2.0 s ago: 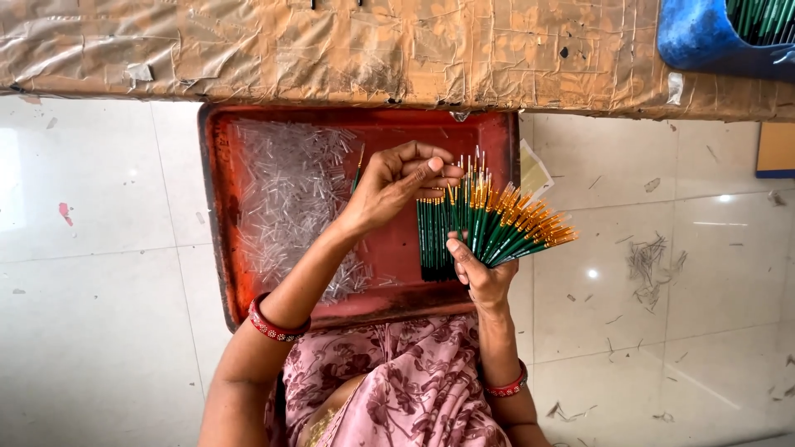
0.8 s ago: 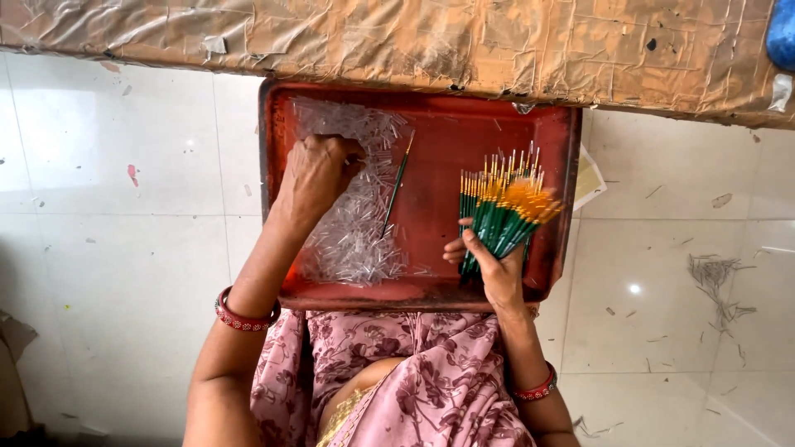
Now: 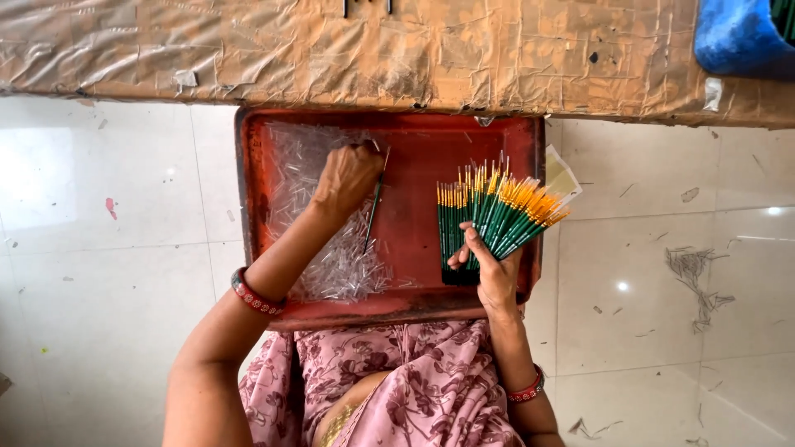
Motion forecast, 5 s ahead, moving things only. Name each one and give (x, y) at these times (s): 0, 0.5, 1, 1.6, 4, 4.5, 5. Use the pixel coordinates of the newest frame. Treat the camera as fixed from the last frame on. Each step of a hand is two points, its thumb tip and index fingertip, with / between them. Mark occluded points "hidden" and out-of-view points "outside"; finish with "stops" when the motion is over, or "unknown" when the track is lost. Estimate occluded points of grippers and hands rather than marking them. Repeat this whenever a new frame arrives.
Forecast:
bunch of green paintbrushes: (512, 221) (537, 238) (536, 247) (498, 240) (485, 244) (492, 252) (504, 259)
left hand: (359, 167)/(361, 169) (444, 184)/(451, 172) (451, 170)/(465, 164) (455, 180)/(458, 167) unknown
right hand: (467, 233)/(463, 227) (480, 244)/(479, 239) (478, 253)/(482, 246) (477, 237)/(482, 235) (478, 272)/(470, 264) (484, 280)/(469, 275) (493, 290)/(480, 300)

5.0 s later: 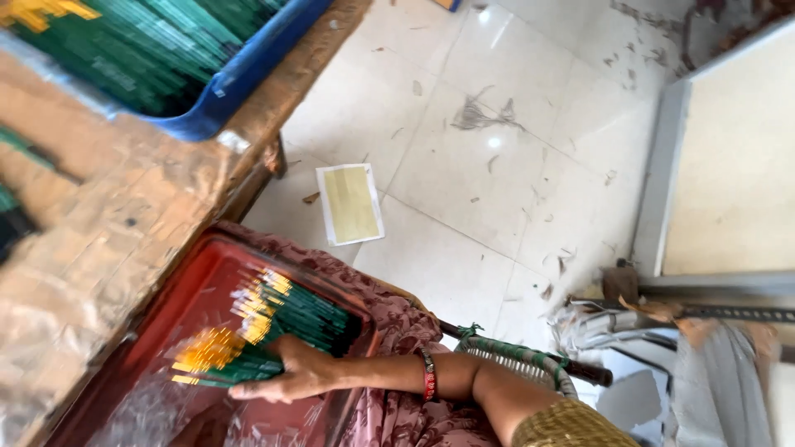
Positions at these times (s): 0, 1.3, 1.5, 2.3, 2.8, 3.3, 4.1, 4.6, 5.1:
bunch of green paintbrushes: (230, 363) (236, 349) (238, 349) (239, 336) (221, 368) (199, 371) (194, 395) (209, 407) (208, 340)
left hand: (222, 417)/(214, 404) outside/(96, 409) (80, 437)/(100, 406) outside/(76, 411) (93, 424)/(105, 403) (120, 423)/(112, 411) (91, 421)/(105, 404) (106, 412)/(96, 407) (154, 397)/(150, 395)
right hand: (245, 400)/(264, 400) (208, 400)/(206, 386) (208, 401)/(207, 388) (216, 393)/(211, 382) (201, 406)/(197, 393) (181, 414)/(180, 409) (173, 422)/(183, 414) (218, 440)/(224, 442) (196, 381)/(196, 381)

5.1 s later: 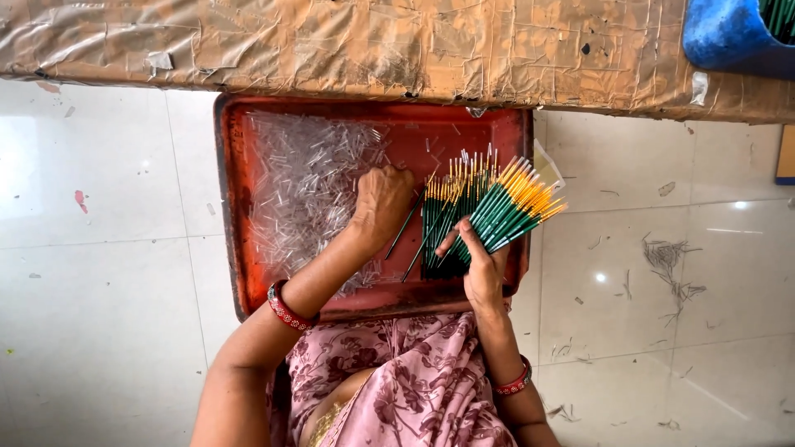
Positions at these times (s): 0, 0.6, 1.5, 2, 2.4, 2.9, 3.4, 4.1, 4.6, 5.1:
bunch of green paintbrushes: (503, 216) (521, 210) (502, 244) (493, 236) (512, 237) (484, 218) (479, 217) (505, 213) (505, 221) (501, 244)
left hand: (390, 191)/(392, 188) (389, 190)/(390, 185) (419, 163)/(436, 162) (443, 211)/(447, 197) (418, 162)/(421, 166) (407, 172)/(411, 167) (378, 163)/(379, 166) (366, 163)/(362, 172) (412, 187)/(414, 168) (416, 168)/(433, 165)
right hand: (465, 225)/(462, 224) (484, 218)/(481, 211) (446, 249)/(454, 241) (445, 240)/(448, 240) (468, 231)/(467, 236) (449, 224)/(445, 221) (439, 221)/(436, 223) (464, 218)/(454, 218) (461, 227)/(458, 220) (441, 249)/(442, 246)

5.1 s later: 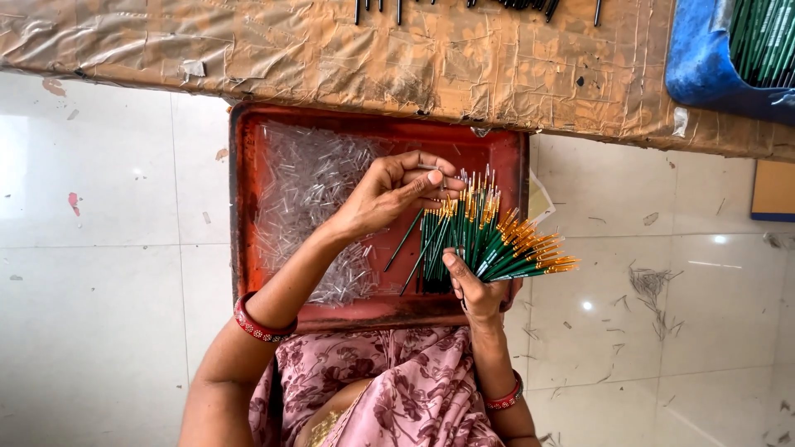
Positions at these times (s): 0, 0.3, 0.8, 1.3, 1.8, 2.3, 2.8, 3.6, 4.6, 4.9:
bunch of green paintbrushes: (509, 255) (477, 250) (512, 245) (512, 248) (507, 227) (507, 236) (466, 227) (487, 214) (512, 244) (504, 244)
left hand: (434, 174)/(450, 172) (438, 187)/(442, 183) (442, 190)/(446, 178) (449, 181)/(454, 182) (433, 191)/(429, 175) (441, 173)/(455, 172) (431, 193)/(414, 194) (387, 208)/(386, 211) (443, 174)/(458, 169) (448, 176)/(452, 170)
right hand: (450, 256)/(451, 252) (448, 245)/(446, 246) (457, 244)/(457, 238) (455, 245)/(463, 242) (470, 224)/(472, 214) (452, 246)/(454, 239) (448, 232)/(451, 225) (457, 223)/(454, 211) (459, 251)/(462, 244) (459, 246)/(461, 239)

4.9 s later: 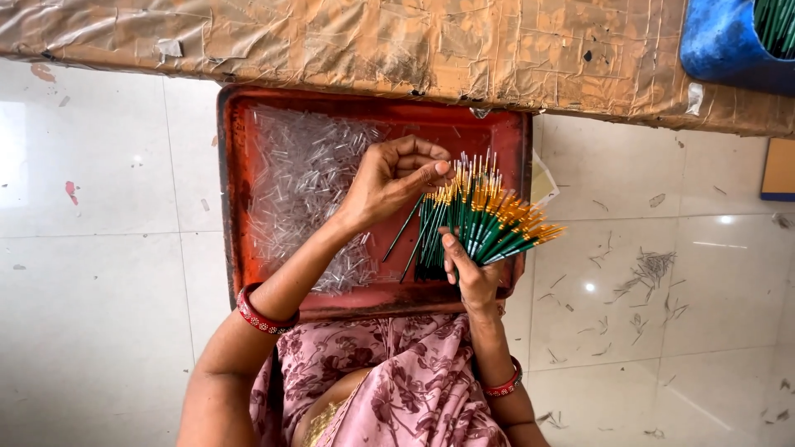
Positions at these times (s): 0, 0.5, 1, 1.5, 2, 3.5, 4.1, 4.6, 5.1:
bunch of green paintbrushes: (499, 233) (499, 216) (506, 218) (512, 237) (484, 223) (485, 215) (501, 225) (487, 221) (415, 203)
left hand: (439, 167)/(443, 160) (441, 166)/(441, 157) (446, 180)/(446, 168) (448, 164)/(463, 160) (431, 177)/(432, 160) (435, 181)/(438, 169) (436, 173)/(449, 167) (443, 179)/(446, 178) (359, 165)/(357, 157)
right hand: (454, 237)/(457, 230) (466, 219)/(467, 203) (468, 218)/(460, 211) (461, 239)/(463, 231) (452, 225)/(454, 214) (460, 217)/(454, 210) (458, 231)/(459, 223) (450, 227)/(452, 218) (405, 221)/(400, 220)

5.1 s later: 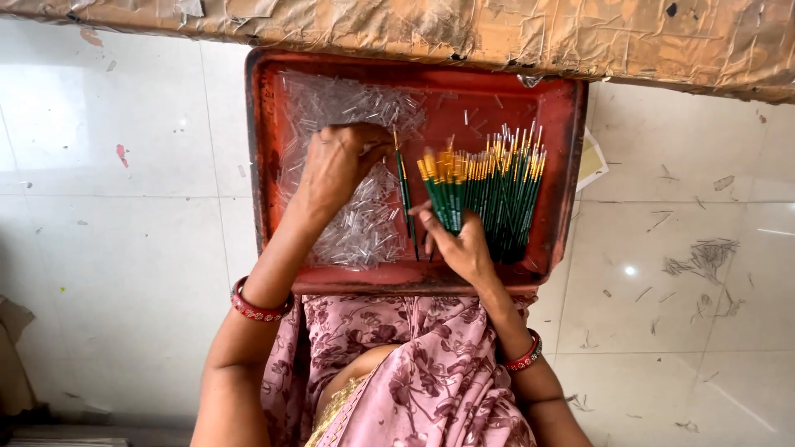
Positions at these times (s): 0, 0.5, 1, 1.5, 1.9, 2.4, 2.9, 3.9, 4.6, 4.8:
bunch of green paintbrushes: (446, 192) (476, 182) (506, 195) (536, 224) (531, 235) (508, 220) (532, 226) (560, 210) (531, 220) (536, 230)
left hand: (389, 149)/(388, 141) (379, 189)/(363, 173) (376, 161)/(383, 164) (462, 173)/(475, 171) (462, 157)/(479, 158) (452, 166)/(451, 136) (462, 159)/(478, 155) (387, 160)/(402, 162) (453, 173)/(461, 148) (469, 164)/(482, 157)
right hand: (433, 211)/(428, 209) (454, 203)/(451, 197) (470, 205)/(459, 207) (486, 226)/(479, 223) (475, 233)/(485, 231) (478, 221)/(475, 213) (475, 230)/(474, 229) (529, 211)/(519, 206) (486, 223)/(478, 216) (481, 230)/(484, 228)

